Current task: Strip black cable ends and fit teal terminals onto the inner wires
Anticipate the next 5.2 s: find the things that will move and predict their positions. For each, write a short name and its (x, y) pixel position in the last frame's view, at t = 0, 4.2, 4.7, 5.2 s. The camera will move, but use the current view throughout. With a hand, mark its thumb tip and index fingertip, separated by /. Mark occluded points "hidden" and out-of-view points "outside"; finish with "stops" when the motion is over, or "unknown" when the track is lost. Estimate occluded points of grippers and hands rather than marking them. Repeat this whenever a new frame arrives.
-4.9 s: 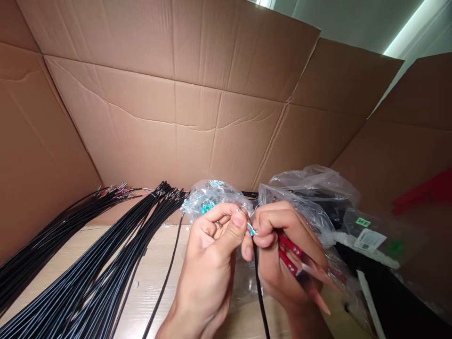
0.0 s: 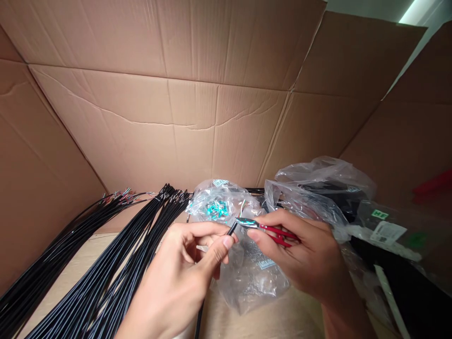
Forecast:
black cable with colored inner wires: (231, 230) hidden (215, 216) (211, 206)
red-handled pliers: (277, 234) hidden hidden (255, 205)
left hand: (237, 244)/(230, 238) (221, 238)/(220, 227) (214, 228)/(220, 224) (214, 209)/(218, 220)

